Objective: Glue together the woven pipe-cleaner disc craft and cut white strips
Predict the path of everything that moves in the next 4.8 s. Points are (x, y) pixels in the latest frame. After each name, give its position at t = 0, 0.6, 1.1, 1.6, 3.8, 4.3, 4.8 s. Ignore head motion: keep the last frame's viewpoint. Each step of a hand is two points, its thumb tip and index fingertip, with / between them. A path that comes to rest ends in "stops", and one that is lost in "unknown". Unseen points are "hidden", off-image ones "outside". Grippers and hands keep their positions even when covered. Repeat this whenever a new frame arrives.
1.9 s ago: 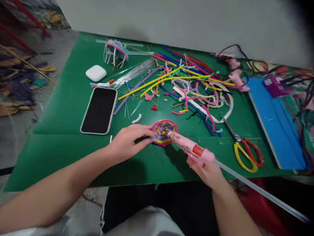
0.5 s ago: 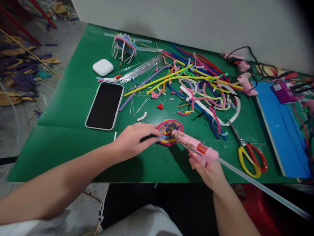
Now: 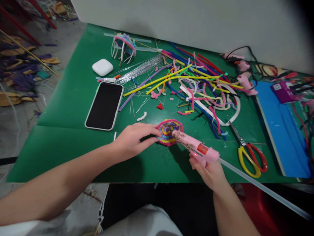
left hand: (157, 139)/(161, 137) (157, 139)/(161, 137) (157, 138)/(161, 136) (157, 139)/(161, 137) (159, 140)/(165, 138) (162, 144)/(165, 143) (161, 144)/(164, 142)

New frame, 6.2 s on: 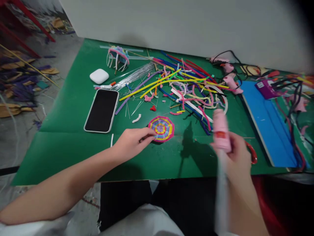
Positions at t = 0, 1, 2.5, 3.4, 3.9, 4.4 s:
pink hot glue gun: (221, 131) hidden (200, 141) stops
left hand: (153, 137)/(155, 136) (158, 116)/(161, 107) (157, 122)/(162, 117) (157, 122)/(162, 118) (157, 123)/(162, 118) (157, 120)/(161, 115)
right hand: (212, 144)/(219, 133) (171, 123)/(170, 124) (167, 133)/(161, 130) (163, 137)/(160, 133) (162, 137)/(159, 130) (167, 134)/(164, 124)

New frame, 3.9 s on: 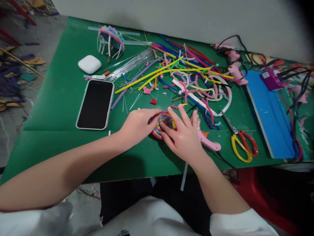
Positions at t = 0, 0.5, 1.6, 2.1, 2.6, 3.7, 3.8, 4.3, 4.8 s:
woven multicolored pipe-cleaner disc: (163, 125) (164, 124) (182, 145) (187, 156) (172, 143) (154, 124) (154, 126) (156, 124) (156, 125)
left hand: (158, 118)/(163, 113) (158, 115)/(162, 109) (169, 144)/(183, 133) (173, 153)/(189, 141) (158, 136)/(176, 134) (154, 119)/(156, 115) (155, 119)/(156, 116) (157, 114)/(152, 113) (147, 100)/(146, 106)
right hand: (163, 133)/(160, 125) (170, 130)/(166, 119) (181, 144)/(202, 128) (197, 148)/(205, 136) (191, 170)/(198, 120) (247, 112)/(243, 106) (242, 111)/(239, 104) (226, 110)/(221, 107) (198, 107)/(193, 104)

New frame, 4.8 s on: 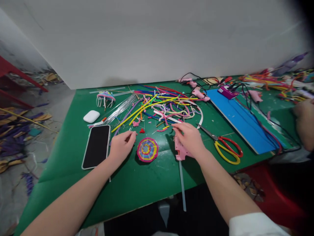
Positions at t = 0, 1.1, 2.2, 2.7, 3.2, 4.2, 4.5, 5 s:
woven multicolored pipe-cleaner disc: (147, 150) (146, 152) (147, 149) (142, 140) (139, 137) (146, 135) (147, 138) (146, 143)
short wooden stick: (161, 125) (152, 135) (195, 127) (168, 129) (160, 132) (154, 141) (156, 144) (155, 145)
left hand: (135, 133)/(137, 137) (141, 145)/(145, 137) (143, 144)/(145, 135) (144, 139)/(144, 130) (143, 137)/(141, 132) (143, 143)/(145, 128) (137, 140)/(150, 131) (142, 142)/(149, 134)
right hand: (175, 128)/(171, 126) (157, 126)/(157, 125) (199, 117)/(192, 119) (172, 134)/(165, 127) (167, 139)/(160, 131) (156, 144)/(155, 142) (154, 144)/(153, 144) (150, 150)/(148, 148)

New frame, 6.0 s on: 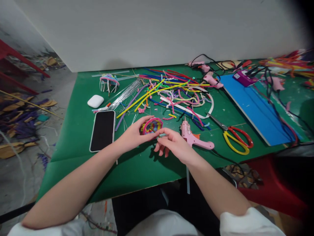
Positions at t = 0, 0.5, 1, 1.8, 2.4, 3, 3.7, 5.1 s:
pink hot glue gun: (189, 136) (189, 136) (191, 137) (187, 137) (209, 137) (224, 129) (240, 136) hidden
short wooden stick: (161, 134) (160, 127) (149, 135) (149, 124) (149, 124) hidden hidden (100, 94)
left hand: (157, 134)/(156, 117) (148, 124)/(148, 118) (150, 127)/(157, 130) (149, 127)/(154, 123) (150, 127)/(151, 128) (191, 105)/(188, 114) (198, 103)/(193, 108) (111, 99)/(110, 100)
right hand: (158, 139)/(155, 137) (167, 136)/(165, 129) (185, 144)/(182, 134) (199, 145)/(193, 134) (204, 144)/(194, 134) (221, 132)/(208, 138) (231, 140)/(220, 145) unknown

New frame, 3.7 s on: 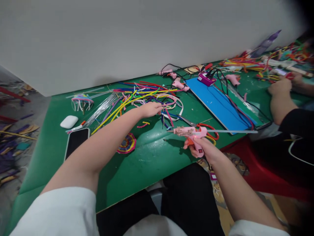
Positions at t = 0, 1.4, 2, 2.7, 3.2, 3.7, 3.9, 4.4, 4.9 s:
pink hot glue gun: (192, 134) hidden (190, 91) (180, 105) (160, 127) (166, 117) (169, 112) (162, 135) (159, 135)
short wooden stick: hidden (68, 117) (71, 111) (74, 106) (100, 128) (107, 131) (111, 133) (116, 137) (117, 137)
left hand: (164, 109)/(161, 114) (78, 120)/(80, 120) (88, 109)/(84, 110) (78, 110)/(76, 107) (102, 131)/(104, 126) (109, 135)/(111, 127) (111, 137)/(113, 131) (111, 142)/(112, 140) (113, 143)/(112, 140)

